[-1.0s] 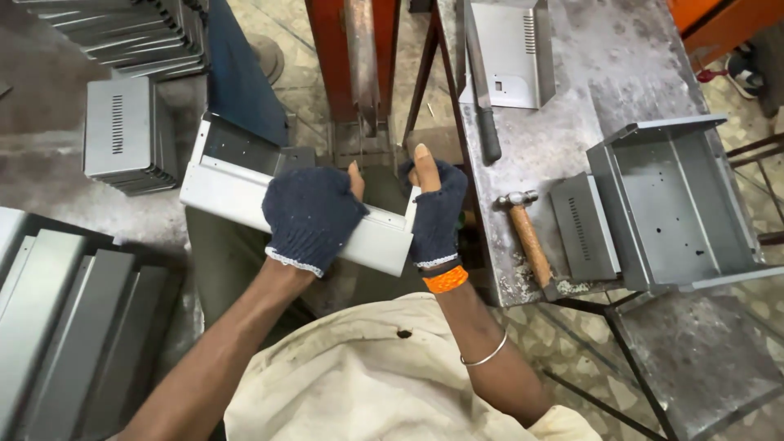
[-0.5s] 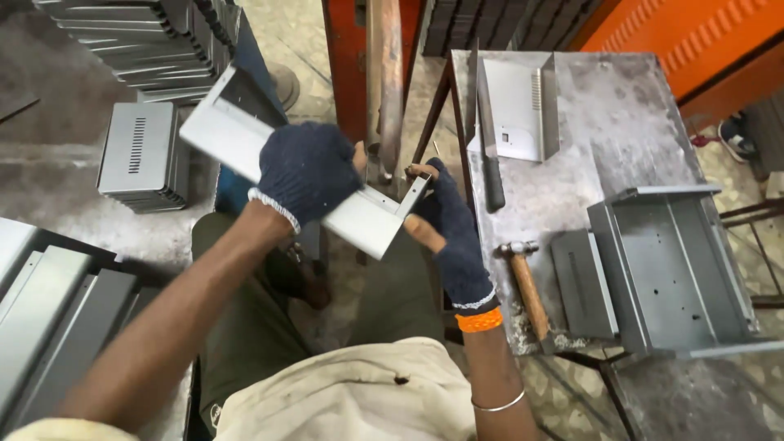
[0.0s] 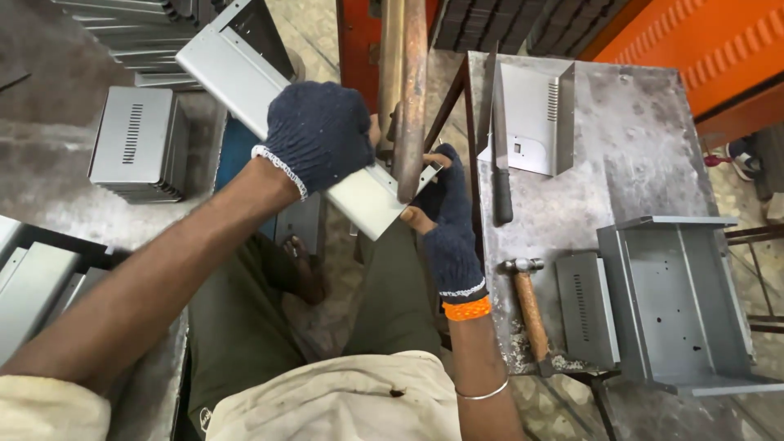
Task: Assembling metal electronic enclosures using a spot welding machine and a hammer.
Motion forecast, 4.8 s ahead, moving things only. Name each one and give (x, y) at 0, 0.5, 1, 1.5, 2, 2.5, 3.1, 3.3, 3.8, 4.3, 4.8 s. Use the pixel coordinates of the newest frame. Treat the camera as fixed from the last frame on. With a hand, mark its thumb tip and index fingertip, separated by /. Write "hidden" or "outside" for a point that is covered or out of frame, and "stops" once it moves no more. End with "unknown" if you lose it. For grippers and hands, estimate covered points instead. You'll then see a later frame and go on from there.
grey sheet-metal enclosure: (306, 131) (310, 137) (312, 137) (314, 139) (325, 116) (336, 130) (305, 207) (302, 252) (317, 273) (331, 277) (354, 295)
wooden-handled ball-peen hammer: (529, 309) (529, 309) (529, 309) (529, 309) (529, 309) (529, 309) (529, 309) (526, 308) (489, 386) (505, 383) (527, 316)
left hand: (376, 131)/(354, 138) (380, 136)/(358, 145) (380, 137)/(357, 144) (381, 151)/(363, 150) (388, 123)/(375, 120) (387, 143)/(373, 140) (376, 184)/(350, 204) (357, 208)/(335, 232) (363, 225)/(348, 246) (381, 230)/(367, 251) (410, 256)/(389, 279)
right hand: (401, 210)/(429, 157) (405, 209)/(429, 157) (402, 209)/(423, 159) (408, 218)/(428, 169) (479, 153)/(432, 138) (485, 180)/(439, 162) (498, 252)/(526, 241) (516, 292)/(529, 285) (477, 339)/(467, 331) (485, 332)/(483, 314) (492, 286)/(511, 258)

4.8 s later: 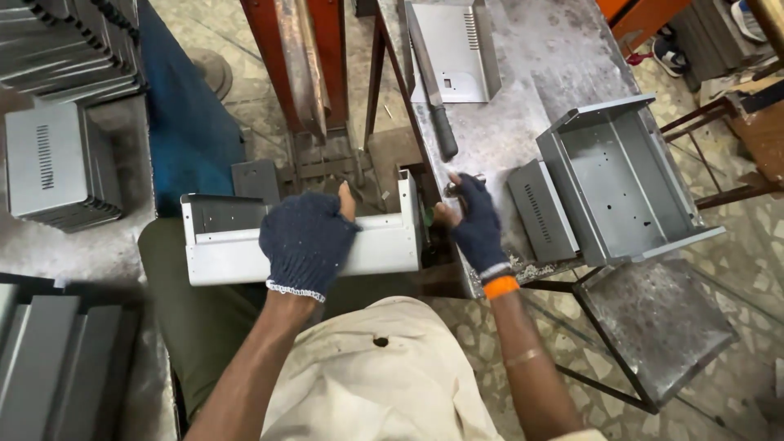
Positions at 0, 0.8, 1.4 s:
grey sheet-metal enclosure: (304, 235) (511, 260) (685, 179)
wooden-handled ball-peen hammer: (474, 220) (541, 202) (541, 202)
left hand: (346, 184)/(335, 215) (577, 298)/(547, 284) (188, 263)/(189, 254)
right hand: (441, 208)/(453, 178) (713, 215)/(652, 250) (606, 163)/(624, 172)

